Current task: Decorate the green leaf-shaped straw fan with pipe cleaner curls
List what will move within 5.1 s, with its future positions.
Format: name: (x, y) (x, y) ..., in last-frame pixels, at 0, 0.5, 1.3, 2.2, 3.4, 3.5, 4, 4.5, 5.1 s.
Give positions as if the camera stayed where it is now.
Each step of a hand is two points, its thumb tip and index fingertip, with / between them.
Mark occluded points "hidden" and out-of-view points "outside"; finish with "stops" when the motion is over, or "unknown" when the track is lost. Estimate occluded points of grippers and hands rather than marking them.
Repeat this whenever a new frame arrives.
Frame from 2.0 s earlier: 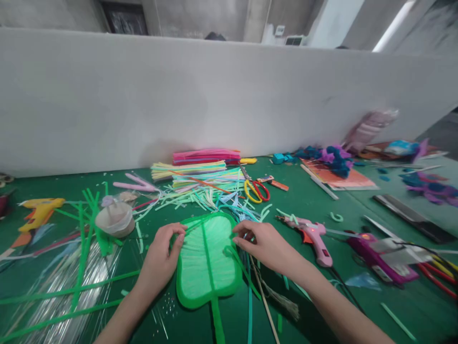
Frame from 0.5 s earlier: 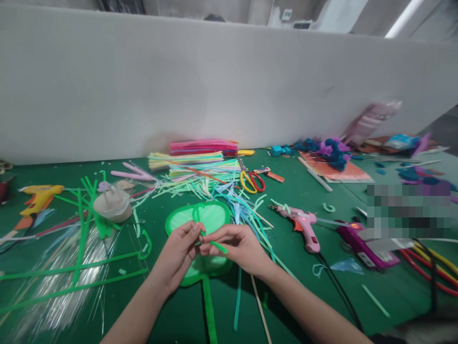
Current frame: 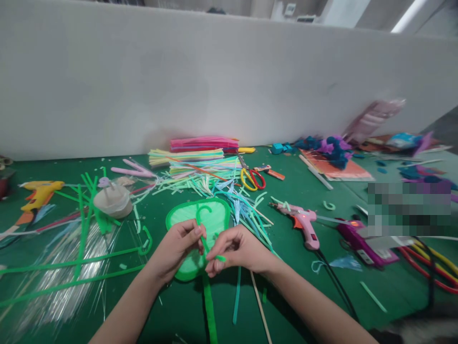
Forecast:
green pipe cleaner with curled ends: (203, 241) (205, 259) (204, 238) (193, 260) (211, 235) (203, 241) (212, 245) (188, 232) (200, 232)
left hand: (206, 227)/(205, 239) (206, 243)/(203, 254) (205, 236)/(208, 236) (201, 236)/(211, 229) (203, 248)/(206, 258) (199, 252)/(202, 258) (206, 257)/(213, 262) (191, 233)/(192, 232) (201, 237)/(199, 240)
right hand: (216, 268)/(210, 259) (226, 293)/(214, 285) (226, 256)/(211, 253) (210, 234)/(209, 236) (218, 210)/(207, 221) (247, 188)/(223, 201) (213, 235)/(203, 224) (210, 261)/(211, 239) (207, 236)/(202, 235)

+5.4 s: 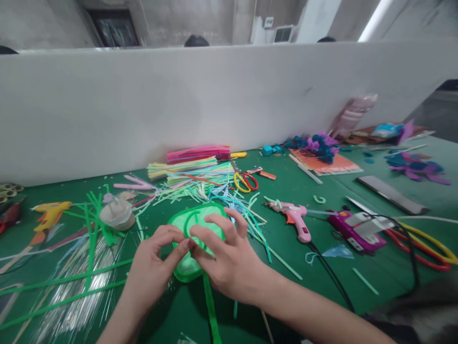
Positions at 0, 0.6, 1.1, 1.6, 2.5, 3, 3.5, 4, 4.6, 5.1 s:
green pipe cleaner with curled ends: (188, 233) (174, 230) (164, 229) (193, 244) (182, 233) (185, 234) (159, 222) (191, 230) (195, 241) (188, 238)
left hand: (193, 241)/(192, 252) (182, 235)/(178, 244) (170, 235)/(165, 245) (196, 246)/(186, 262) (185, 239)/(184, 243) (191, 239)/(188, 251) (162, 223)/(162, 226) (191, 232)/(192, 237) (194, 236)/(195, 239) (190, 232)/(190, 240)
right hand: (199, 248)/(192, 253) (197, 269)/(197, 246) (208, 269)/(204, 266) (199, 238)/(204, 243) (192, 260)/(193, 246) (192, 254)/(194, 258) (214, 281)/(211, 284) (209, 216)/(208, 210) (207, 230)/(200, 225) (201, 237)/(195, 235)

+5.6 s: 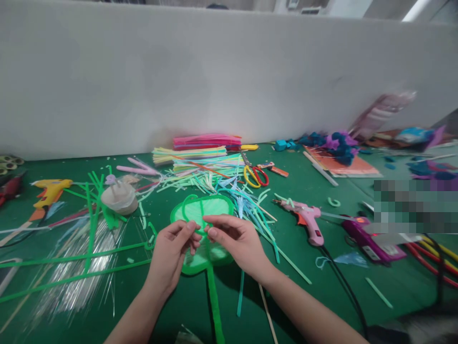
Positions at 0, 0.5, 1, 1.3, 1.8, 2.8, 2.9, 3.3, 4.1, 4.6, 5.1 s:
green pipe cleaner with curled ends: (192, 225) (192, 227) (194, 227) (194, 229) (201, 257) (202, 261) (202, 261) (201, 231) (208, 233) (200, 233) (210, 255)
left hand: (197, 221)/(197, 229) (197, 221)/(196, 230) (201, 224)/(200, 231) (199, 224)/(199, 232) (208, 244)/(201, 261) (210, 244)/(206, 260) (210, 242)/(205, 259) (201, 229)/(200, 240) (213, 233)/(209, 244) (203, 230)/(199, 245) (212, 242)/(209, 258)
right hand: (209, 232)/(204, 219) (209, 233)/(204, 216) (209, 233)/(207, 220) (208, 237)/(207, 228) (222, 234)/(208, 229) (216, 249)/(216, 236) (216, 246)/(216, 234) (218, 223)/(218, 204) (216, 226)/(213, 229) (222, 222)/(219, 204) (217, 242)/(213, 228)

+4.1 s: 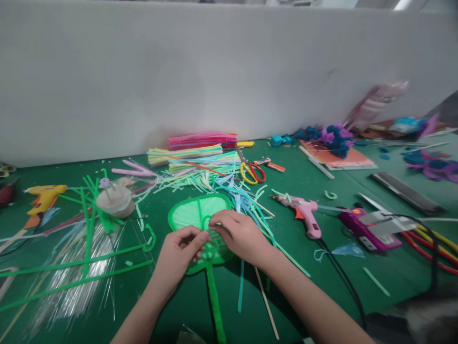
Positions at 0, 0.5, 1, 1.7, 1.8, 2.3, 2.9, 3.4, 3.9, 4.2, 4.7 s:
green pipe cleaner with curled ends: (205, 232) (197, 233) (207, 254) (195, 226) (196, 227) (203, 233) (206, 240) (203, 237) (202, 238) (205, 256) (207, 254)
left hand: (210, 233)/(207, 243) (200, 230)/(196, 245) (209, 241)/(207, 257) (200, 226)/(199, 225) (202, 228)/(201, 227) (208, 234)/(207, 239) (197, 225)/(201, 228) (201, 225)/(201, 230) (192, 221)/(192, 221) (194, 256)/(195, 247) (200, 278)/(207, 260)
right hand: (213, 225)/(210, 228) (218, 221)/(215, 203) (213, 241)/(209, 227) (217, 216)/(210, 222) (217, 217)/(210, 225) (219, 227)/(218, 235) (217, 218)/(216, 229) (210, 225)/(202, 220) (213, 226)/(210, 220) (215, 243)/(214, 235) (222, 241)/(213, 234)

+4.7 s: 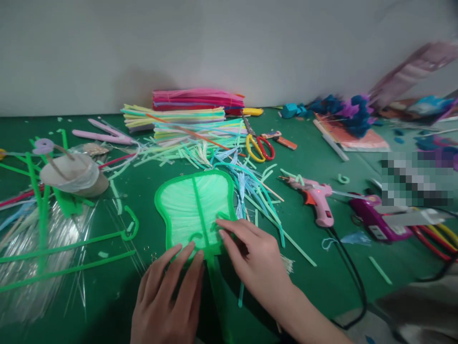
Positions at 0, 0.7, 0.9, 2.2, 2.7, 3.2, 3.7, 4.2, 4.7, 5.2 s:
green pipe cleaner with curled ends: (205, 248) (200, 250) (197, 249) (190, 174) (191, 173) (210, 168) (203, 201) (189, 206) (183, 195) (174, 184)
left hand: (195, 276)/(205, 256) (192, 273)/(201, 252) (190, 274)/(198, 254) (185, 179)/(186, 174) (181, 184)/(183, 174) (218, 220)/(222, 212) (205, 201)/(199, 209) (182, 194)/(182, 210) (174, 194)/(175, 202) (164, 195)/(169, 192)
right hand: (225, 233)/(213, 223) (215, 247)/(209, 247) (211, 243)/(206, 247) (200, 175)/(199, 177) (203, 173)/(206, 173) (229, 176)/(227, 179) (212, 205)/(208, 206) (200, 206)/(198, 208) (196, 192)/(192, 195) (183, 183)/(183, 183)

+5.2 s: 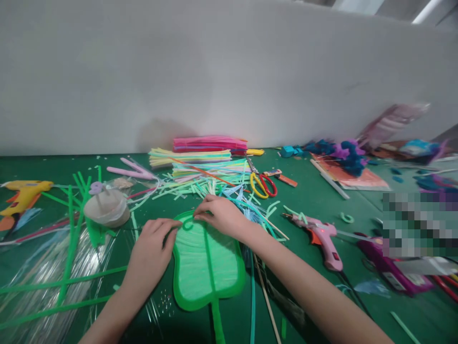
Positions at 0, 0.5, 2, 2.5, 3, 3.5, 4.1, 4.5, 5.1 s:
green pipe cleaner with curled ends: (188, 219) (192, 217) (194, 211) (190, 189) (193, 178) (194, 182) (200, 185) stops
green leaf-shaped straw fan: (208, 258) (208, 258) (214, 261) (211, 246) (216, 242) (220, 245) (221, 246) (220, 244) (218, 242)
left hand: (179, 229)/(182, 226) (185, 232)/(183, 233) (194, 220)/(184, 217) (179, 182)/(184, 182) (173, 170)/(186, 170) (174, 173)/(187, 172) (180, 175)/(191, 174) (194, 192)/(189, 176) (193, 191)/(186, 175)
right hand: (196, 218)/(195, 217) (207, 212)/(203, 211) (210, 209)/(204, 209) (214, 191)/(203, 189) (227, 180)/(210, 179) (235, 176)/(218, 181) (232, 180)/(214, 181) (229, 182)/(213, 182) (224, 181)/(221, 180)

